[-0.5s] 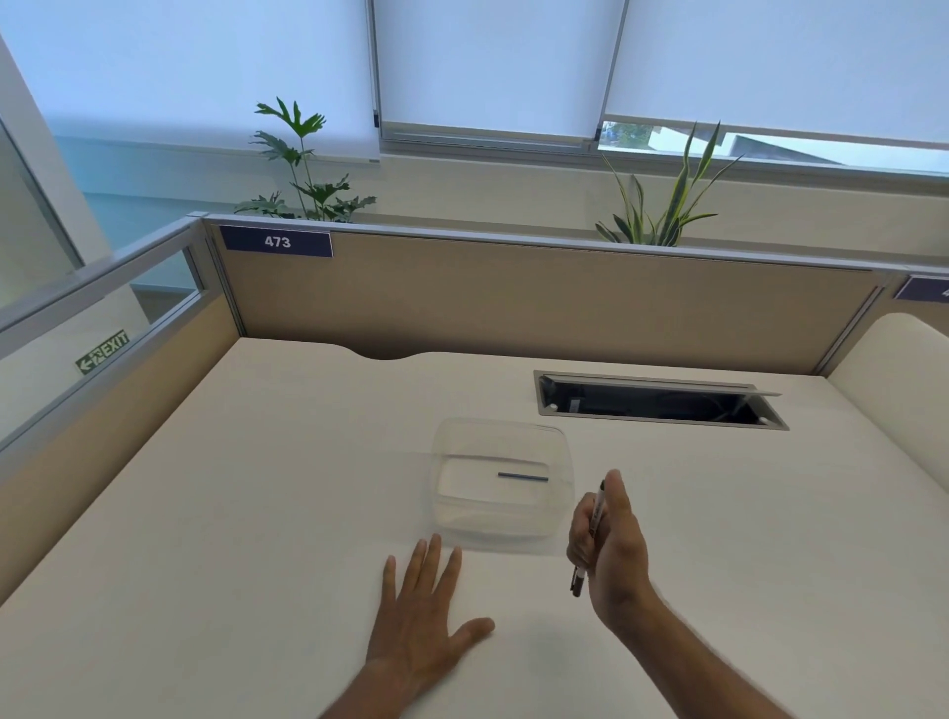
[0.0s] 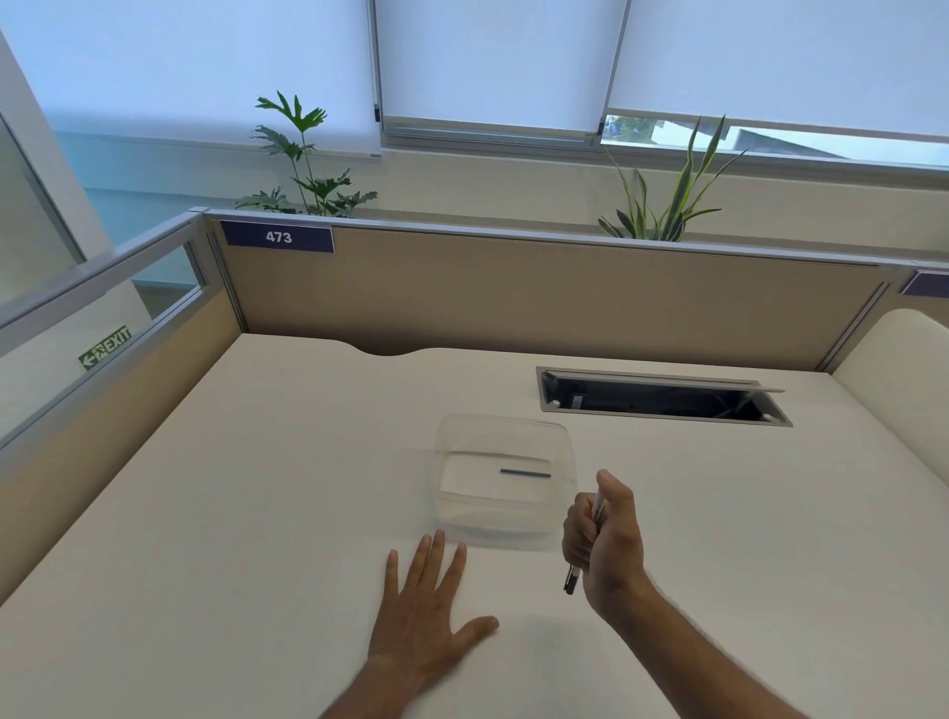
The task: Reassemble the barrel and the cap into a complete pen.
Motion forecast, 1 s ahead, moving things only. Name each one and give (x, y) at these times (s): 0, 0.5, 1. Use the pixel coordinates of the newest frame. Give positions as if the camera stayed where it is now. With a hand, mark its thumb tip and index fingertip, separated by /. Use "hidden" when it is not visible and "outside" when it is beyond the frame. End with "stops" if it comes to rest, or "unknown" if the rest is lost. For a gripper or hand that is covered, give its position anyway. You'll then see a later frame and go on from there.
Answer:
clear pen with black ends: (584, 540) (579, 533) (545, 569)
left hand: (493, 614)/(456, 544) (495, 616)/(458, 541) (493, 621)/(454, 568)
right hand: (595, 480)/(597, 536) (601, 476)/(572, 529) (545, 586)/(527, 583)

